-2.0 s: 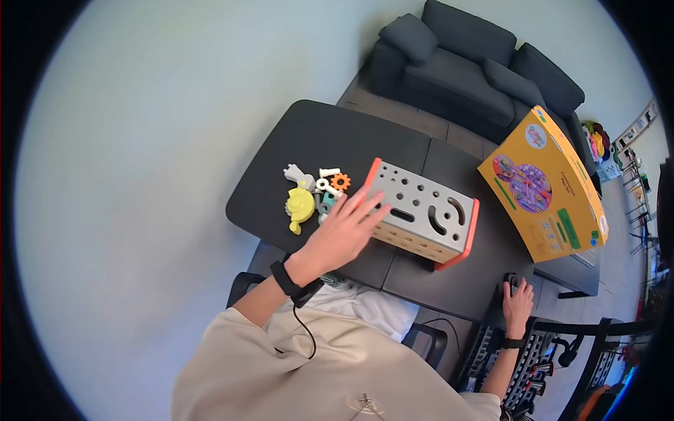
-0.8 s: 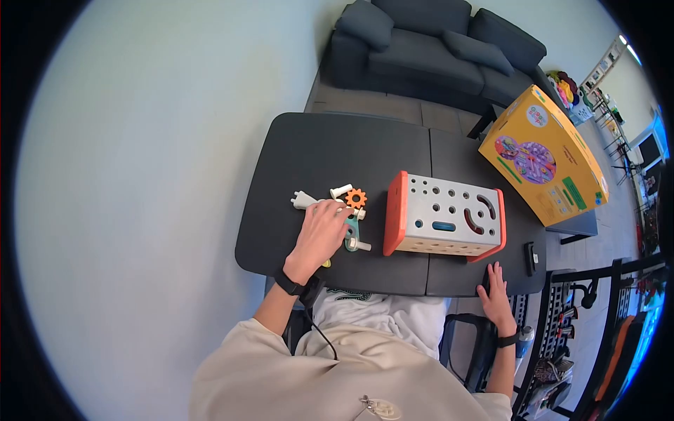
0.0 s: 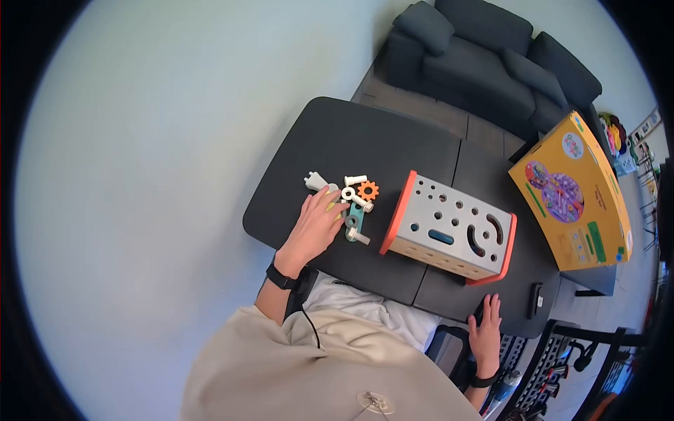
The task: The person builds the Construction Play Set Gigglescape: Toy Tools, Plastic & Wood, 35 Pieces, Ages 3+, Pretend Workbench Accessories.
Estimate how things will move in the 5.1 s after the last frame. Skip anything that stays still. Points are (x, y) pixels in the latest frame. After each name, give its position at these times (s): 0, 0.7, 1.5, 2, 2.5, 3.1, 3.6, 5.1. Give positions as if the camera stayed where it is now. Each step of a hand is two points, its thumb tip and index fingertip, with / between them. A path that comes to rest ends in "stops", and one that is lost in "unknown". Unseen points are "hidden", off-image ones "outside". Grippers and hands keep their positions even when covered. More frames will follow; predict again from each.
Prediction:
white toy bolt: (362, 203) (362, 203) (362, 203) (362, 203) (374, 199) (391, 192) (403, 196) (401, 194)
left hand: (340, 218)/(345, 203) (332, 226)/(337, 204) (343, 204)/(347, 186) (362, 211)/(367, 197) (365, 203)/(372, 196) (379, 192)/(382, 186) (389, 207)/(397, 185) (353, 196)/(353, 191)
right hand: (471, 317)/(489, 293) (473, 320)/(488, 295) (475, 318)/(490, 294) (458, 315)/(463, 297) (433, 317)/(435, 301) (464, 281)/(475, 254) (470, 278)/(478, 254) (469, 280)/(480, 256)

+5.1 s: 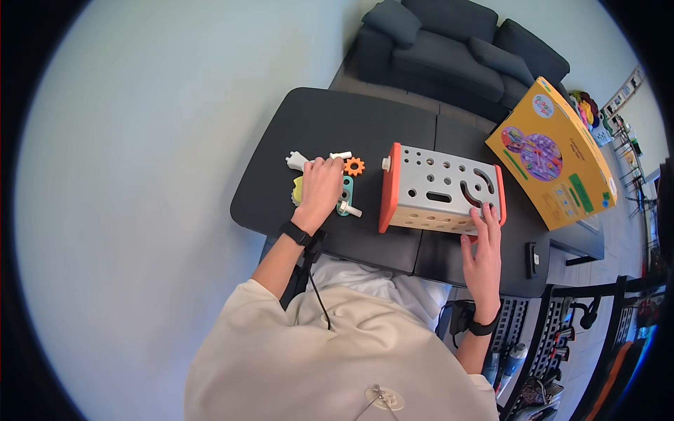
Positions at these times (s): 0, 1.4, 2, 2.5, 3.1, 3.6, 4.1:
wooden toy workbench with red ends: (441, 192) (446, 194) (446, 193) (452, 202) (452, 198) (450, 193) (447, 192)
white toy bolt: (386, 164) hidden hidden hidden hidden hidden (399, 185)
white toy nut: hidden (438, 245) (448, 232) (458, 236) (453, 224) (440, 212) (409, 187)
left hand: (340, 171)/(339, 166) (397, 219)/(385, 151) (400, 215)/(387, 153) (408, 199)/(395, 158) (411, 175)/(395, 161) (406, 158)/(398, 158) (404, 152)/(403, 163)
right hand: (467, 234)/(475, 207) (449, 244)/(437, 241) (461, 230)/(448, 220) (470, 233)/(459, 224) (464, 225)/(459, 216) (448, 216)/(451, 207) (422, 192)/(423, 189)

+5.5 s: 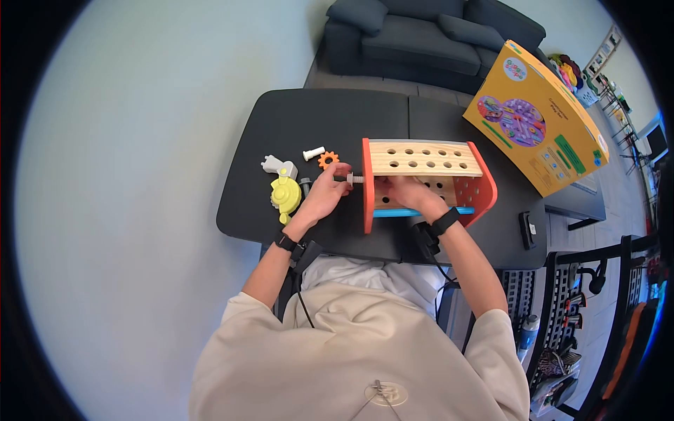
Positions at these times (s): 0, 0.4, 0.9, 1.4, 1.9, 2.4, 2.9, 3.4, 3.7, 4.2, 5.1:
left hand: (345, 175)/(350, 166) (344, 176)/(350, 169) (345, 173)/(344, 169) (348, 175)/(348, 167) (345, 170)/(347, 167) (345, 174)/(344, 187) (341, 171)/(341, 176) (345, 174)/(345, 176) (351, 177)/(352, 177) stops

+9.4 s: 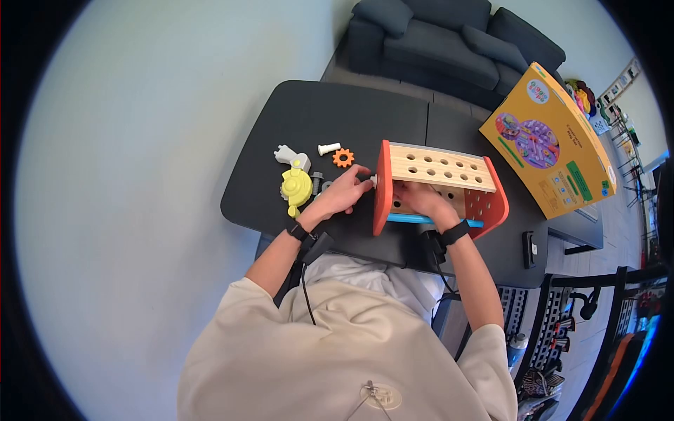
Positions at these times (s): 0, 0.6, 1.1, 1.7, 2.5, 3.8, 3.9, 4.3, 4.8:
white toy bolt: (374, 181) (374, 181) (375, 181) (374, 181) (372, 143) stops
gray toy bolt: (316, 182) (316, 182) (316, 182) (316, 182) (316, 182) (316, 182) (316, 182) (316, 167) (337, 150)
left hand: (372, 177)/(369, 176) (371, 178)/(368, 181) (374, 176)/(369, 182) (374, 176)/(371, 181) (368, 168)/(366, 163) (373, 211)/(369, 156) (365, 195)/(374, 155) (318, 176)/(314, 168) (338, 156)/(335, 141)
right hand: (389, 184)/(388, 176) (389, 184)/(388, 179) (390, 184)/(388, 177) (389, 184)/(388, 179) (414, 195)/(412, 192) (473, 212)/(477, 196) (476, 209)/(481, 193) (483, 224)/(487, 214) (468, 237)/(466, 231)

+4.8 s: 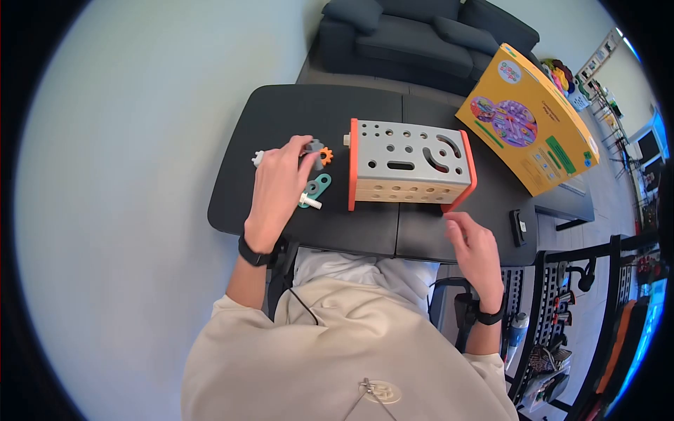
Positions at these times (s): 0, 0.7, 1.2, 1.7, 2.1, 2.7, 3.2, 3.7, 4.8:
gray toy bolt: (312, 148) (427, 209) (431, 203) (430, 195) (429, 191) (432, 192) (463, 189) hidden hidden
left hand: (314, 154)/(309, 139) (382, 212)/(399, 201) (365, 194)/(380, 181) (362, 188)/(374, 172) (336, 187)/(334, 157) (355, 198)/(349, 159) (388, 217)/(405, 181) (427, 209)/(449, 195) (313, 186)/(308, 177)
right hand: (451, 220)/(449, 214) (431, 219)/(434, 208) (437, 215)/(440, 203) (433, 202)/(451, 190) (440, 193)/(454, 163) (439, 194)/(448, 166) (466, 191)/(473, 161) (451, 184)/(452, 167) (433, 199)/(433, 197)

